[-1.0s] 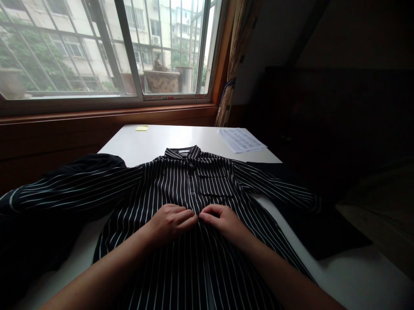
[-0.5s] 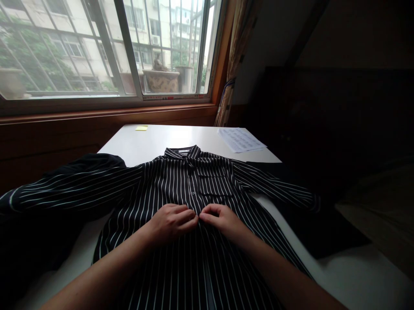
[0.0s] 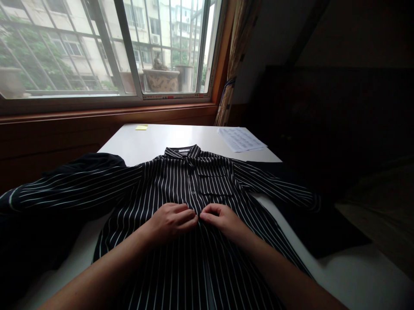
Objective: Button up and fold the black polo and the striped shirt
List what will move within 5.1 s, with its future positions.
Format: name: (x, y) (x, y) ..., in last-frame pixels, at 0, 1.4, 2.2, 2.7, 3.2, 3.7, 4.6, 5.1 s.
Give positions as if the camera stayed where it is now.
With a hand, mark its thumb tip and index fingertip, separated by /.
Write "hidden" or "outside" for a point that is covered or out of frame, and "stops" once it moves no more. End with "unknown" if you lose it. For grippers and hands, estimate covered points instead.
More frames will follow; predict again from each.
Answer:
left hand: (193, 223)/(198, 220) (192, 216)/(190, 217) (195, 217)/(193, 219) (194, 217)/(193, 219) (194, 218)/(192, 219) (190, 213)/(189, 214) (188, 221)/(199, 213) (191, 224)/(199, 203)
right hand: (202, 215)/(201, 219) (201, 216)/(201, 219) (200, 216)/(200, 219) (200, 216)/(201, 219) (200, 216)/(200, 219) (206, 209)/(202, 205) (200, 229)/(199, 196) (198, 237)/(198, 204)

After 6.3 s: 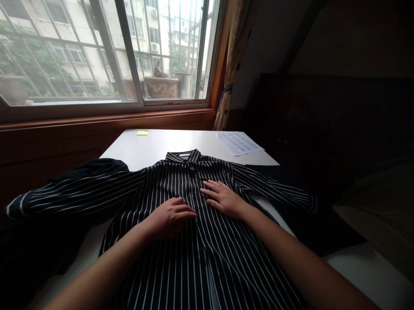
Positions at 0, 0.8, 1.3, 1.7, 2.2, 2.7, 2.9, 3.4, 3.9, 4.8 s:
black shirt with white stripes: (195, 208) (194, 201) (194, 198) (193, 193) (194, 193) stops
left hand: (185, 219)/(199, 216) (174, 195)/(174, 186) (174, 191)/(171, 179) (174, 182)/(170, 172) (178, 197)/(182, 189) (189, 233)/(192, 231) (189, 233)/(193, 231) (189, 236)/(193, 230) (192, 238)/(197, 232) (190, 235)/(196, 230)
right hand: (208, 202)/(201, 191) (212, 193)/(207, 183) (208, 191)/(206, 179) (206, 184)/(204, 174) (209, 181)/(206, 176) (209, 206)/(211, 209) (206, 248)/(211, 245) (211, 255)/(211, 257) (211, 249)/(213, 253) (205, 239)/(205, 239)

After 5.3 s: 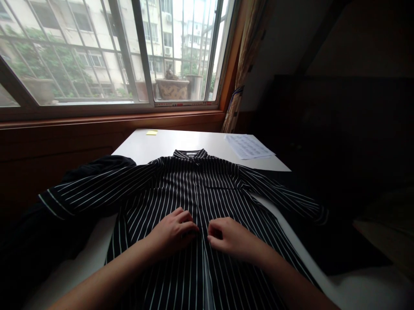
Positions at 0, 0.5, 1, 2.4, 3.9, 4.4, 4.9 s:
left hand: (192, 235)/(199, 230) (194, 236)/(199, 231) (194, 236)/(199, 230) (198, 230)/(196, 230) (195, 241)/(199, 235) (195, 239)/(197, 239) (198, 238)/(199, 236)
right hand: (211, 239)/(214, 242) (204, 245)/(209, 242) (210, 240)/(210, 243) (206, 240)/(208, 241) (211, 232)/(210, 233) (209, 228)/(209, 231) (206, 228)/(206, 231)

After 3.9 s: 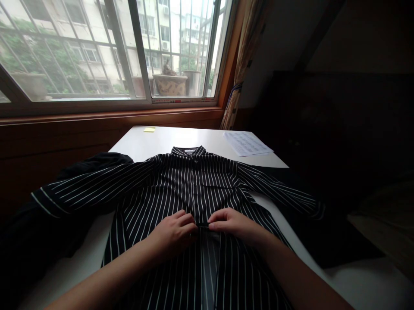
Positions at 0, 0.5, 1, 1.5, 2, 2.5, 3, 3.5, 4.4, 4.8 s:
right hand: (209, 228)/(208, 230) (207, 225)/(207, 227) (204, 224)/(204, 228) (202, 226)/(201, 229) (201, 225)/(201, 230) (204, 221)/(202, 231) (201, 233)/(199, 231) (201, 236)/(199, 230) (202, 231)/(204, 234) (203, 231)/(204, 233)

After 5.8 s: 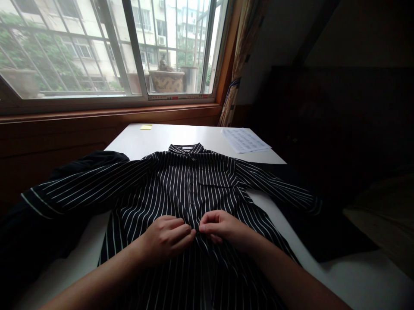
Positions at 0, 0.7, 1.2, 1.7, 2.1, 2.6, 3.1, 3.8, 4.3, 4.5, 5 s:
left hand: (190, 237)/(194, 234) (190, 239)/(195, 236) (189, 244)/(189, 241) (188, 241)/(199, 232) (189, 245)/(196, 239) (191, 238)/(191, 234) (191, 239)/(193, 237) (191, 238)/(186, 239) (190, 241)/(191, 239) (191, 248)/(199, 243) (191, 241)/(193, 237)
right hand: (200, 229)/(201, 231) (199, 226)/(201, 230) (201, 221)/(200, 220) (204, 220)/(200, 218) (204, 219)/(200, 218) (203, 219)/(200, 219) (198, 241)/(200, 237) (198, 236)/(199, 237) (199, 228)/(202, 228) (199, 227)/(203, 226) (202, 217)/(206, 220)

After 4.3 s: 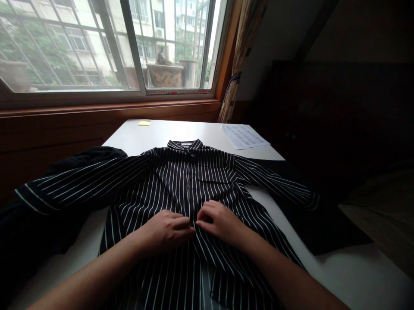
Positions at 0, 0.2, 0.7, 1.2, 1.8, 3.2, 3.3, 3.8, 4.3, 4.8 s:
black shirt with white stripes: (191, 191) (191, 191) (191, 191) (191, 189) (189, 183) stops
left hand: (190, 236)/(190, 234) (190, 243)/(198, 237) (190, 236)/(193, 232) (184, 214)/(186, 211) (178, 204)/(181, 192) (177, 190)/(177, 178) stops
right hand: (198, 223)/(201, 223) (198, 222)/(202, 222) (201, 212)/(205, 215) (205, 208)/(201, 201) (204, 199)/(202, 186) (221, 251)/(219, 251) (223, 254)/(221, 257) (235, 300)/(228, 302) (200, 245)/(204, 246) (208, 240)/(210, 244)

